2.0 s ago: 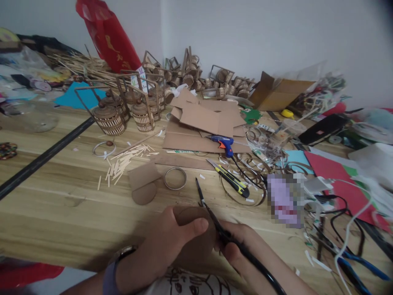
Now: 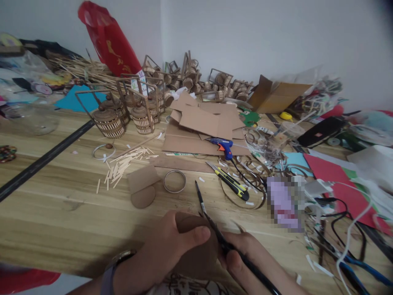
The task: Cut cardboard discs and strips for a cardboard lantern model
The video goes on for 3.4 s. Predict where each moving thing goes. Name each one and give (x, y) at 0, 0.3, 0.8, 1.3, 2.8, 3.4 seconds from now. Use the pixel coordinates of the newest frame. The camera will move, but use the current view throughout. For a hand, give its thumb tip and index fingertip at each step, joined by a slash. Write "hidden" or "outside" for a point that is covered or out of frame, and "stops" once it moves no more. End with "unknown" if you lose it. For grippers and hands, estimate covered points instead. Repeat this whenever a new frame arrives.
left hand: (213, 232)/(212, 226) (213, 232)/(218, 234) (213, 235)/(216, 229) (215, 237)/(214, 230) (216, 245)/(216, 233) (218, 247)/(219, 250)
right hand: (228, 255)/(229, 268) (231, 259)/(227, 266) (232, 254)/(230, 265) (232, 259)/(231, 269) (229, 256)/(227, 270) (215, 268)/(225, 273)

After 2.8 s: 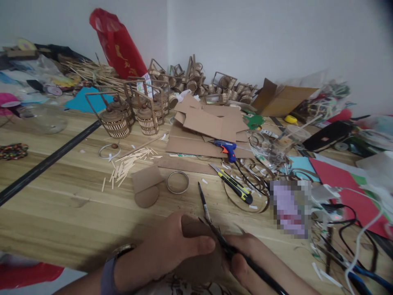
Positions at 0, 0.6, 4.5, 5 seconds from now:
brown cardboard disc: (201, 248) (202, 249) (189, 214) (189, 214)
left hand: (220, 246)/(220, 235) (222, 248)/(222, 252) (193, 201)/(185, 201) (194, 202)/(185, 202)
right hand: (234, 256)/(230, 272) (219, 269)/(228, 275) unknown

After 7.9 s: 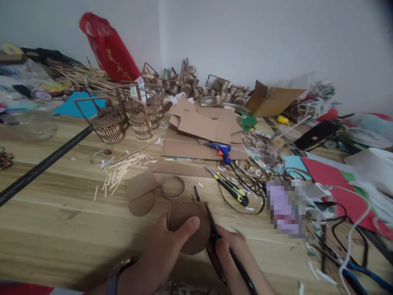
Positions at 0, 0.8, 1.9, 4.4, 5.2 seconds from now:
black scissors: (216, 235) (218, 239) (218, 235) (215, 246) (217, 244)
brown cardboard disc: (190, 228) (190, 229) (192, 228) (191, 242) (192, 242)
left hand: (195, 214)/(187, 209) (196, 217)/(185, 212) (199, 218)/(193, 210) (202, 229)/(193, 216) (202, 229)/(197, 216)
right hand: (215, 234)/(200, 246) (217, 244)/(211, 257) (213, 240)/(213, 256) (212, 250)/(195, 249) (215, 254)/(204, 234)

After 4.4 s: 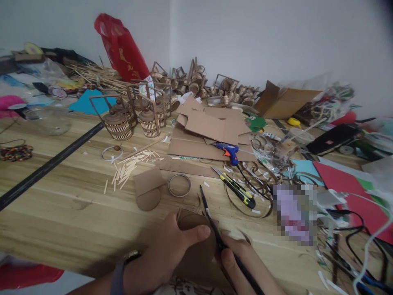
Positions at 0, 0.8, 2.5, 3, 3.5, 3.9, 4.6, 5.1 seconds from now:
black scissors: (222, 246) (223, 244) hidden hidden hidden (224, 250) (222, 228) (219, 224)
brown cardboard disc: (197, 240) (198, 240) (201, 243) (201, 247) (198, 248) (198, 248) (199, 246) (193, 229)
left hand: (208, 228)/(199, 215) (209, 228)/(203, 215) (213, 234)/(200, 224) (213, 238)/(197, 228) (210, 239)/(198, 227) (213, 244)/(207, 231) (200, 245)/(203, 229) (207, 225)/(209, 214)
right hand: (220, 248)/(201, 247) (221, 253)/(210, 234) unknown

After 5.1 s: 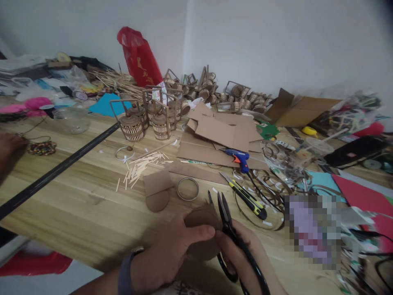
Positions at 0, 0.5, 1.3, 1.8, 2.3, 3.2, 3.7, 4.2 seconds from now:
black scissors: (230, 232) (231, 237) (228, 247) (230, 249) (231, 249) (234, 249) (232, 249) (233, 253)
brown cardboard disc: (203, 234) (200, 232) (203, 237) (203, 237) (204, 237) (205, 239) (206, 240) (206, 242)
left hand: (219, 231)/(219, 220) (212, 223)/(209, 214) (214, 226)/(208, 218) (214, 225)/(208, 215) (216, 226)/(210, 216) (218, 229)/(213, 215) (219, 230)/(214, 218) (218, 230)/(212, 222)
right hand: (211, 227)/(217, 243) (215, 239)/(216, 247) (219, 250)/(207, 248) (222, 251)/(208, 250) unknown

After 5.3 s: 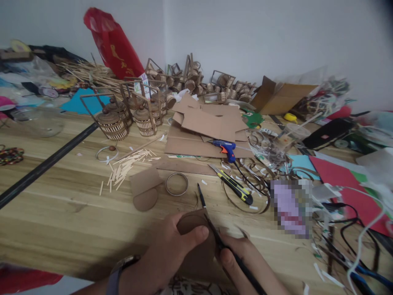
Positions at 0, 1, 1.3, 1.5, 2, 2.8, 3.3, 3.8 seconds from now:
brown cardboard disc: (196, 241) (197, 241) (198, 243) (198, 244) (199, 244) (201, 248) (200, 244) (197, 232)
left hand: (208, 229)/(206, 216) (208, 227)/(207, 219) (209, 231)/(208, 219) (210, 231)/(210, 222) (211, 232)/(213, 225) (214, 237)/(210, 238) (214, 234)/(210, 223) (210, 222)/(205, 216)
right hand: (216, 248)/(211, 266) (218, 250)/(216, 264) (216, 251)/(214, 267) (216, 253)/(217, 268) (220, 258)/(229, 268) (224, 258)/(232, 271) (223, 256)/(232, 269) (240, 256)/(218, 263)

